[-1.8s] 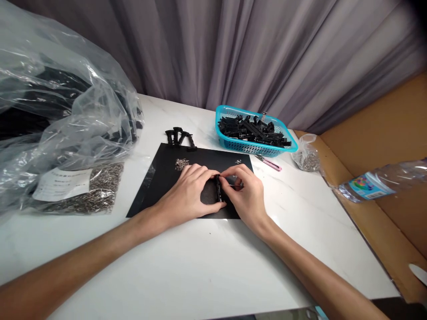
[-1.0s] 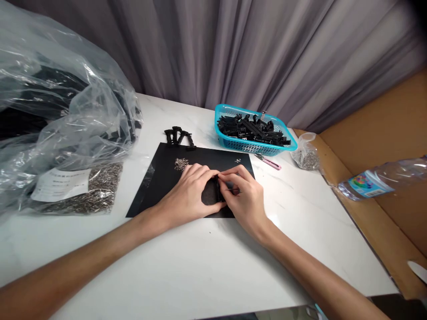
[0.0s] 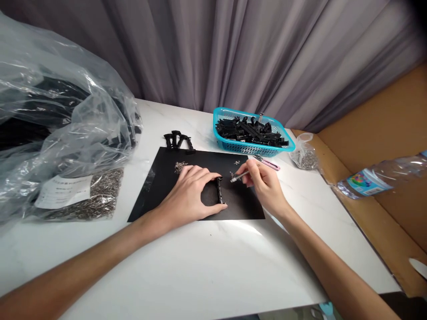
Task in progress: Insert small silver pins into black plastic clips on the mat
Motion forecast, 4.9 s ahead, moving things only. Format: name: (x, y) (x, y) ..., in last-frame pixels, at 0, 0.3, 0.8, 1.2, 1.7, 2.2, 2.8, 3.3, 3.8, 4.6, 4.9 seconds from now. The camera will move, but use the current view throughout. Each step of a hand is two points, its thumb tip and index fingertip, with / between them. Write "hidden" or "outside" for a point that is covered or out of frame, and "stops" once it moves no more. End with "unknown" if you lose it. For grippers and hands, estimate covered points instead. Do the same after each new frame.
black plastic clip: (220, 191) (219, 190) (219, 191) (219, 190) (220, 191) (220, 190) (218, 184) (244, 121) hidden hidden hidden
black plastic clip: (189, 144) (189, 144) (189, 144) (189, 144) (189, 144) (189, 144) (189, 144) (189, 144) (192, 156) (210, 178) (212, 181)
thin silver metal tool: (240, 176) (232, 175) (231, 177) (231, 177) (230, 178) (245, 175) (231, 192) hidden hidden hidden hidden
left hand: (226, 206)/(221, 180) (227, 206)/(221, 180) (228, 207)/(221, 181) (228, 206)/(222, 181) (228, 207)/(222, 181) (228, 207)/(222, 180) (221, 200)/(218, 176) (197, 169)/(192, 151) (196, 171)/(200, 160) (213, 190)/(214, 187) (212, 180)/(219, 166)
right hand: (248, 161)/(236, 175) (239, 164)/(231, 174) (236, 167)/(227, 176) (236, 168)/(226, 177) (234, 169)/(224, 178) (252, 161)/(241, 179) (214, 193)/(223, 203) (243, 127)/(251, 136) (236, 175)/(233, 178) (238, 185)/(231, 184) (233, 197)/(226, 194)

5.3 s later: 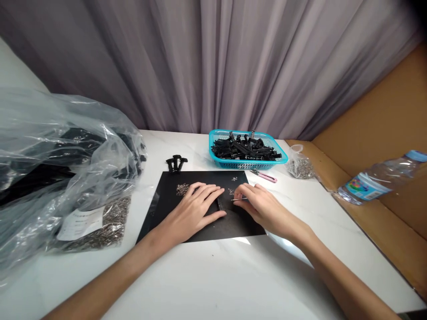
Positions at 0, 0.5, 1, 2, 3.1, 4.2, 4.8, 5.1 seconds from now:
black plastic clip: (218, 204) (221, 210) (218, 209) (219, 209) (222, 212) stops
thin silver metal tool: (240, 200) (237, 195) (232, 214) (242, 193) (230, 194) (224, 201) (226, 201) (240, 191)
left hand: (225, 214)/(228, 190) (216, 210)/(221, 205) (220, 218)/(220, 207) (219, 226)/(222, 192) (224, 228)/(221, 201) stops
right hand: (237, 201)/(237, 204) (231, 203)/(232, 204) (230, 215)/(226, 216) (234, 198)/(231, 198) (223, 197)/(224, 199) (225, 200)/(220, 202) (226, 203)/(222, 206) (241, 185)/(232, 190)

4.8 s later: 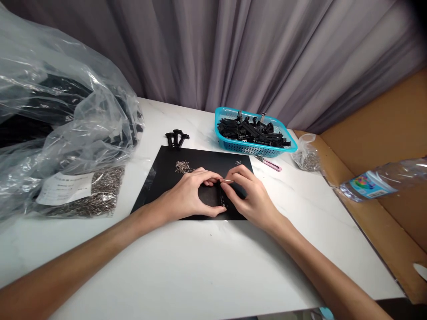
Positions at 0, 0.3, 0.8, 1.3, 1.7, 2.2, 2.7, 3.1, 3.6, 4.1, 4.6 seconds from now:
black plastic clip: (220, 194) (221, 193) (221, 193) (223, 193) (222, 194) (221, 192) (175, 138) (175, 140) (183, 148) (186, 151) (201, 173)
thin silver metal tool: (228, 181) (244, 173) (232, 178) (234, 178) (232, 177) (234, 176) hidden hidden hidden (209, 188) (240, 191)
left hand: (222, 209)/(223, 182) (222, 209)/(223, 181) (222, 208)/(223, 180) (223, 209)/(225, 182) (223, 208)/(225, 182) (221, 207)/(224, 180) (183, 142)/(175, 129) (185, 148)/(174, 131) (191, 158)/(180, 139) (193, 162)/(184, 140) (200, 184)/(208, 160)
right hand: (228, 183)/(222, 186) (246, 166)/(235, 171) (236, 171)/(230, 176) (236, 172)/(231, 177) (235, 173)/(229, 178) (240, 167)/(233, 176) (205, 186)/(195, 171) (190, 192)/(182, 179) (195, 190)/(188, 180) (207, 179)/(202, 183) (222, 181)/(220, 175)

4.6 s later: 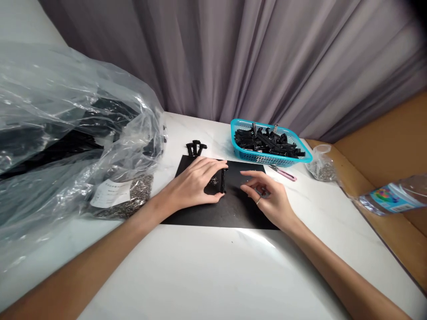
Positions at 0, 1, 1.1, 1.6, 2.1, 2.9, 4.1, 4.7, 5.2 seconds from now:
black plastic clip: (223, 179) (231, 182) (231, 183) (231, 185) (233, 187) (233, 184) (235, 191) (234, 194) (227, 187)
thin silver metal tool: (260, 197) (250, 194) (250, 195) (249, 196) (246, 199) (249, 198) (248, 204) (250, 199) (258, 188)
left hand: (221, 189)/(230, 167) (228, 192)/(239, 169) (228, 192)/(239, 170) (228, 193)/(242, 172) (231, 195)/(243, 174) (229, 190)/(243, 171) (233, 201)/(246, 177) (234, 200)/(246, 181) (227, 199)/(230, 174)
right hand: (243, 187)/(240, 181) (238, 195)/(237, 196) (237, 197)/(236, 198) (235, 197)/(233, 199) (237, 198)/(233, 202) (239, 199)/(235, 201) (247, 205)/(240, 210) (234, 208)/(240, 204) (259, 178)/(249, 187)

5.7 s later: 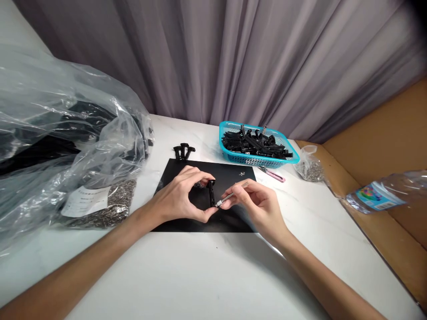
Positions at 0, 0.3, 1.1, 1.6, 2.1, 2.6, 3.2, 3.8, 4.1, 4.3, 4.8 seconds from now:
black plastic clip: (211, 194) (210, 195) (209, 195) (214, 196) (212, 181) (208, 175) (208, 176) (229, 130) hidden hidden hidden
black plastic clip: (183, 151) (183, 151) (183, 151) (183, 151) (183, 151) (183, 151) (183, 151) (183, 151) (179, 146) (177, 143) (188, 150)
black plastic clip: (188, 154) (188, 154) (188, 154) (188, 154) (188, 154) (188, 154) (188, 154) (186, 151) (185, 149) (184, 148) (197, 152)
thin silver metal tool: (226, 198) (227, 199) (226, 201) (249, 187) (246, 173) (245, 178) (252, 178) (245, 180) stops
left hand: (211, 206)/(215, 182) (211, 206)/(212, 182) (212, 207)/(213, 182) (215, 209)/(216, 182) (213, 195)/(214, 169) (209, 185)/(209, 162) (208, 187)/(209, 163) (232, 137)/(232, 117) (199, 134)/(198, 127) (186, 145)/(182, 142) (199, 153)/(200, 146)
right hand: (235, 187)/(228, 196) (236, 189)/(228, 198) (236, 193)/(227, 201) (259, 172)/(250, 185) (254, 178)/(243, 173) (243, 178)/(238, 178) (250, 176)/(245, 178) (248, 174)/(239, 177) stops

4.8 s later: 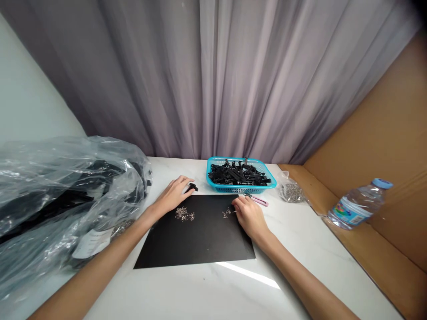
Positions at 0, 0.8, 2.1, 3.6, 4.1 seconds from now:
black plastic clip: (185, 188) (201, 214) (215, 228) (213, 232) (214, 233)
thin silver metal tool: (236, 212) (238, 216) (236, 226) (228, 244) hidden
left hand: (195, 189)/(195, 182) (209, 211)/(206, 196) (224, 246)/(220, 215) (219, 246)/(219, 221) (222, 250)/(217, 225)
right hand: (238, 205)/(233, 207) (229, 209)/(228, 210) (223, 217)/(221, 217) (220, 225)/(212, 228) (237, 206)/(224, 205)

